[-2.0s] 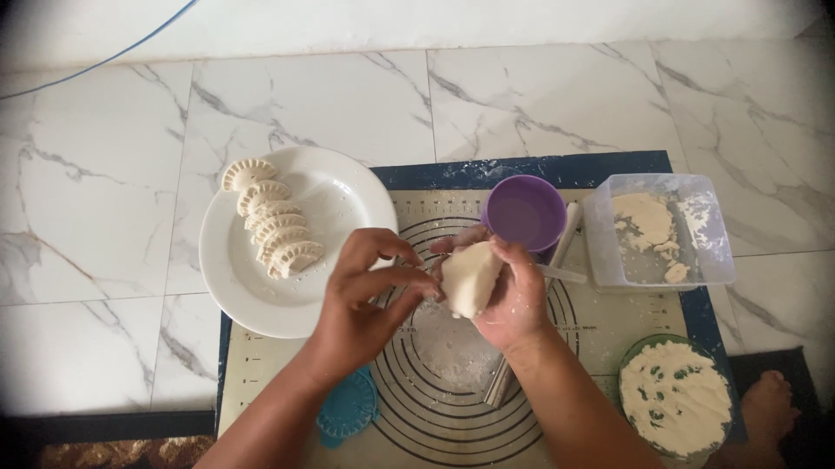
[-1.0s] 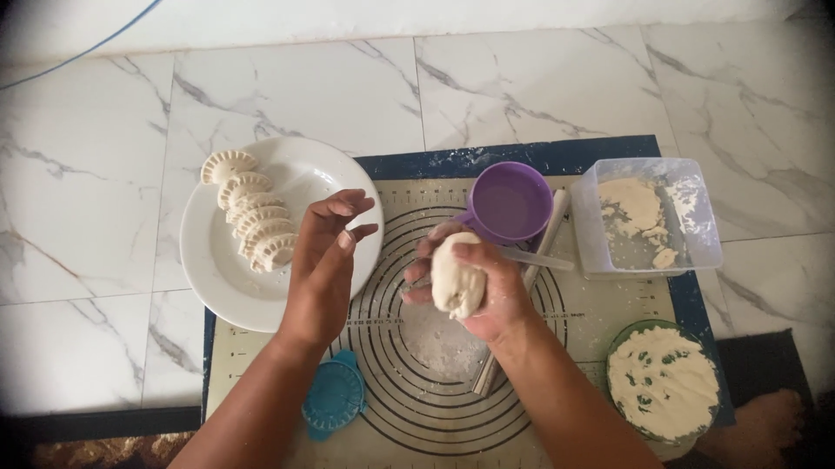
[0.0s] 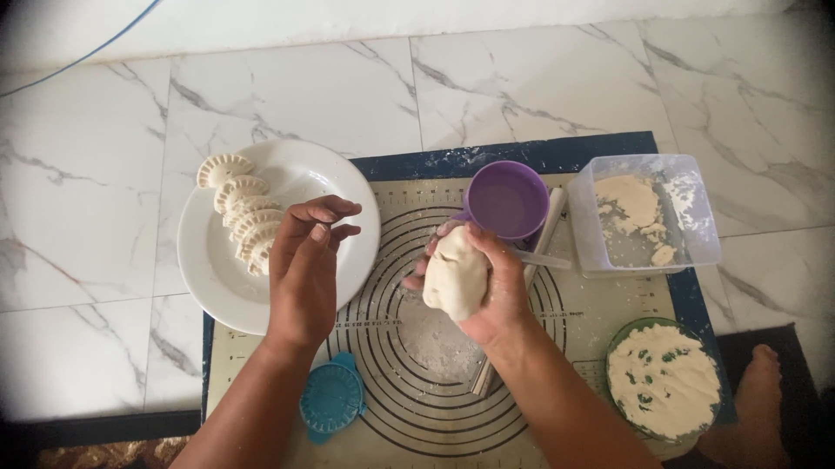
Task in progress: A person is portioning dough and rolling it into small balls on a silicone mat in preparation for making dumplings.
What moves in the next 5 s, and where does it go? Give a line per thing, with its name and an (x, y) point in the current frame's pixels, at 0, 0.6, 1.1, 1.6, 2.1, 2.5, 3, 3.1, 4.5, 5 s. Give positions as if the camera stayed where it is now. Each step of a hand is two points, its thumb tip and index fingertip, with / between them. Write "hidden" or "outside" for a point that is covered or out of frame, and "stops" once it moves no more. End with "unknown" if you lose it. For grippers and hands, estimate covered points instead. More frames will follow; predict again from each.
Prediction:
lump of white dough: (455, 274) (446, 296) (449, 267) (447, 291) (442, 277) (440, 286) (445, 269) (442, 282) (408, 285) (424, 285)
left hand: (321, 228)/(332, 221) (319, 226)/(330, 220) (330, 229)/(339, 223) (332, 233)/(341, 226) (329, 232)/(338, 228) (327, 232)/(337, 226) (325, 233)/(335, 227) (327, 232)/(338, 228) (418, 287)/(415, 259) (596, 172)/(581, 146)
right hand: (471, 226)/(445, 228) (440, 248)/(434, 261) (464, 221)/(436, 217) (445, 249)/(438, 255) (449, 240)/(424, 233) (438, 254)/(429, 255) (454, 238)/(431, 220) (441, 247)/(427, 242) (656, 188)/(645, 173) (608, 198)/(635, 179)

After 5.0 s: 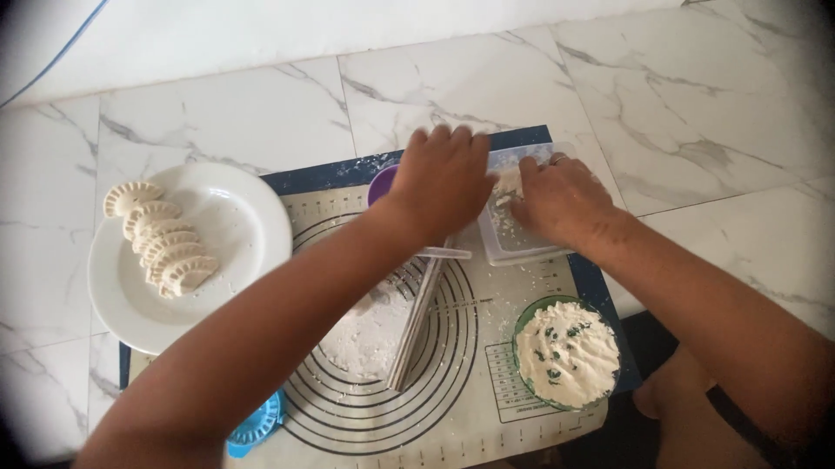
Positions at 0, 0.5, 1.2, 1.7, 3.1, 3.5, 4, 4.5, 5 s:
leftover dough scraps: (509, 186) (519, 186) (504, 201) (516, 226) (521, 223) (526, 222) (530, 223) (528, 224) (518, 218)
left hand: (486, 175)/(471, 152) (480, 168)/(478, 169) (491, 172)/(478, 166) (480, 166)/(478, 164) (475, 170)/(476, 164) (472, 175)/(476, 170) stops
right hand: (508, 197)/(534, 176) (510, 195)/(526, 167) (501, 209)/(494, 190) (522, 206)/(524, 186) (538, 189)/(540, 185) (546, 196)/(551, 200) (551, 199)/(541, 191) (557, 214)/(556, 214) (508, 233)/(545, 224)

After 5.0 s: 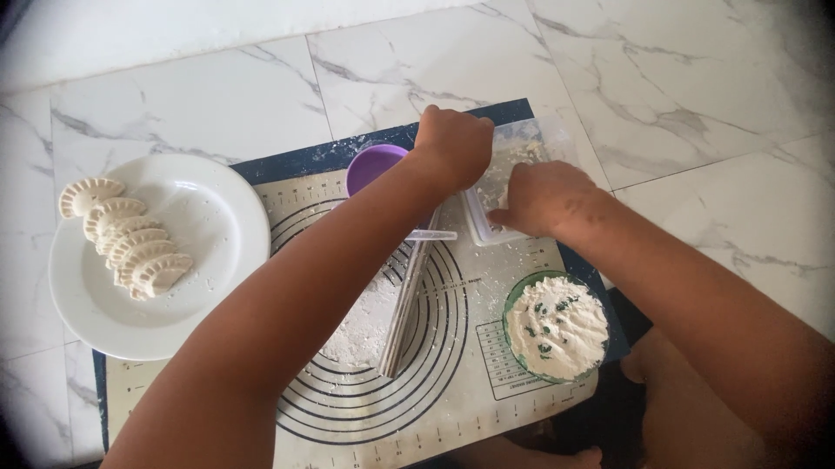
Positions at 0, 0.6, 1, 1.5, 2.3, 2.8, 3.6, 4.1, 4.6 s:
lump of white dough: (340, 287) (340, 287) (340, 287) (340, 287) (340, 287) (340, 287) (349, 284) (348, 281) (366, 269)
leftover dough scraps: (505, 198) (516, 195) (513, 203) (509, 212) (517, 204) (519, 182) hidden hidden hidden
clear plastic container: (514, 180) (516, 178) (514, 180) (516, 179) (517, 178) (510, 199) stops
left hand: (458, 161)/(462, 154) (461, 155)/(463, 156) (461, 153)/(463, 155) (462, 153)/(465, 152) (471, 147)/(469, 150) (377, 123)/(362, 105) (154, 244)/(154, 235) (158, 237)/(157, 229) (172, 238)/(166, 235)
right hand: (495, 214)/(532, 203) (528, 204)/(528, 198) (499, 218)/(513, 191) (517, 219)/(513, 197) (520, 217)/(521, 199) (513, 193)/(512, 178) (305, 312)/(307, 268) (290, 295)/(313, 267) (300, 289)/(317, 268)

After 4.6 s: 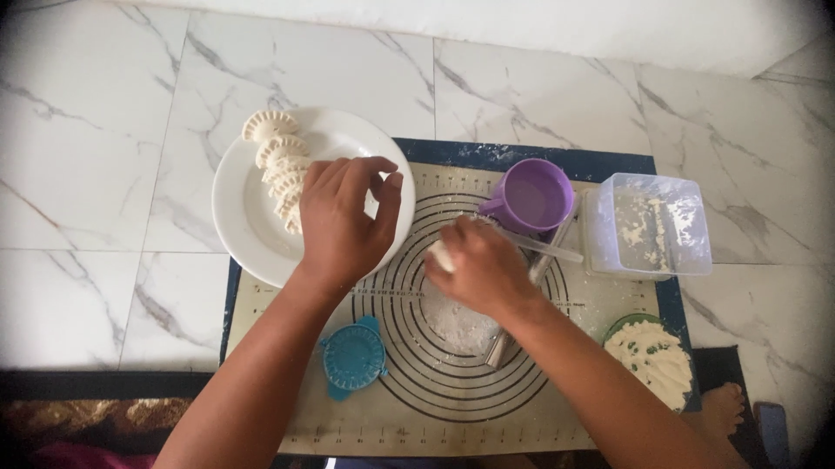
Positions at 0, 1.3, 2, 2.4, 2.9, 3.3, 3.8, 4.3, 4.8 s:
lump of white dough: (446, 255) (430, 275) (503, 239) (465, 240) (471, 237) (477, 235) (440, 285) (421, 281) (442, 286)
left hand: (392, 173)/(394, 169) (392, 176)/(398, 175) (387, 178)/(391, 177) (388, 179)/(394, 180) (385, 179)/(390, 178) (375, 185)/(379, 186) (356, 187)/(360, 188) (377, 181)/(381, 182) (455, 203)/(462, 184)
right hand: (429, 254)/(447, 239) (419, 264)/(430, 257) (483, 223)/(479, 203) (450, 246)/(472, 222) (461, 234)/(480, 227) (482, 221)/(502, 218) (431, 260)/(452, 245) (415, 286)/(434, 262) (652, 222)/(640, 214)

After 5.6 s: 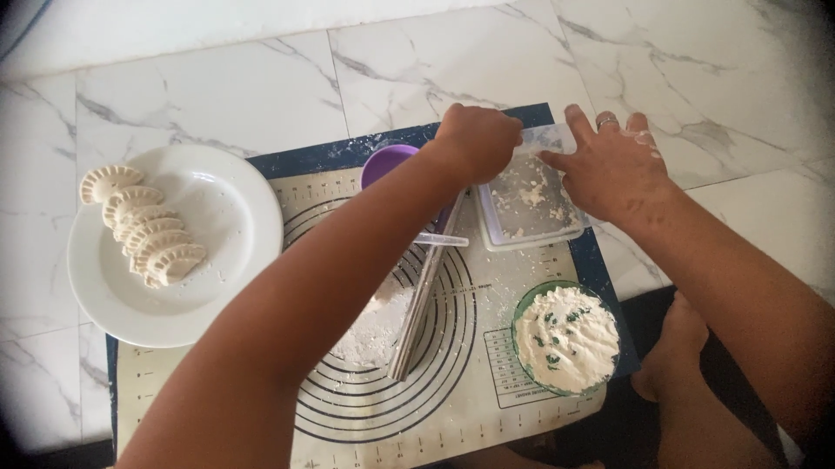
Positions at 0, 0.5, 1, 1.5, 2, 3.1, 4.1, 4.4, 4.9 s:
right hand: (570, 168)/(551, 156) (568, 171)/(557, 159) (576, 194)/(575, 186) (577, 176)/(565, 162) (577, 163)/(553, 152) (575, 195)/(570, 191) (579, 184)/(571, 181) (559, 171)/(549, 158) (560, 198)/(547, 192)

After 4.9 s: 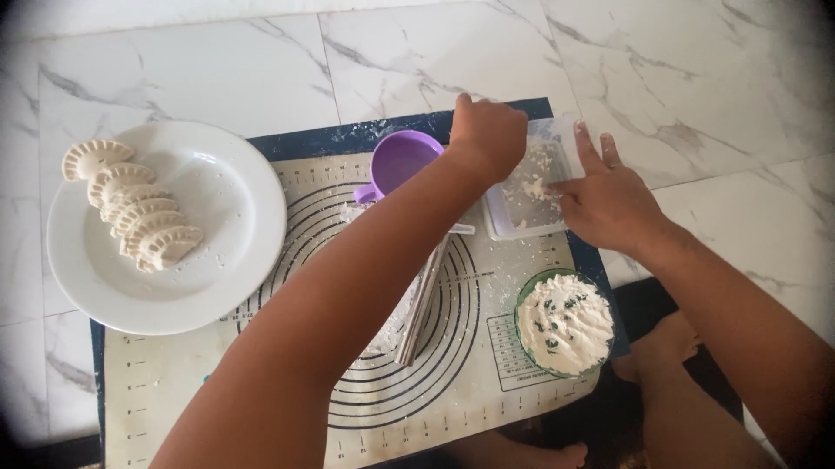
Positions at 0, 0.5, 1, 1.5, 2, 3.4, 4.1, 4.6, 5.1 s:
lump of white dough: hidden hidden hidden hidden hidden hidden (354, 281) (354, 281) (338, 288)
left hand: (495, 148)/(496, 145) (493, 148)/(496, 144) (494, 150)/(497, 145) (493, 150)/(497, 147) (497, 147)/(497, 147) (502, 147)/(500, 140) (248, 188)/(275, 180) (218, 221)/(217, 218) (220, 220)/(214, 218)
right hand: (566, 194)/(552, 189) (562, 185)/(545, 175) (560, 200)/(552, 193) (534, 191)/(540, 177) (535, 196)/(539, 189) (526, 185)/(523, 184) (512, 181)/(517, 178) (521, 179)/(525, 178) (359, 311)/(344, 276)

